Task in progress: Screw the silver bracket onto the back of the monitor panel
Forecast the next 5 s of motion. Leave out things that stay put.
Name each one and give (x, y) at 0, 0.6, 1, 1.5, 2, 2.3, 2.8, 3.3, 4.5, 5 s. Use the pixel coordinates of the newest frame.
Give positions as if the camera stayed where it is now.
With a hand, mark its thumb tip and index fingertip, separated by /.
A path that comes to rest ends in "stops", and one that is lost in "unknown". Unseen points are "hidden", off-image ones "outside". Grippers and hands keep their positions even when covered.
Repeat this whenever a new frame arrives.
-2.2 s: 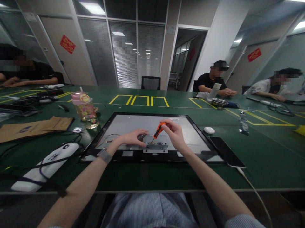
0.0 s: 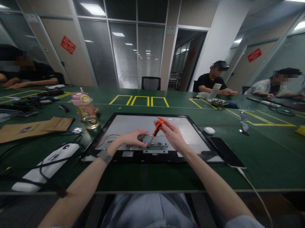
right hand: (163, 125)/(159, 118) (161, 127)/(160, 121) (162, 126)/(159, 119) (160, 128)/(158, 119) (161, 128)/(159, 120) (159, 129)/(158, 119) (159, 129)/(158, 120) (161, 127)/(158, 119) (158, 130)/(157, 123) (161, 128)/(158, 122)

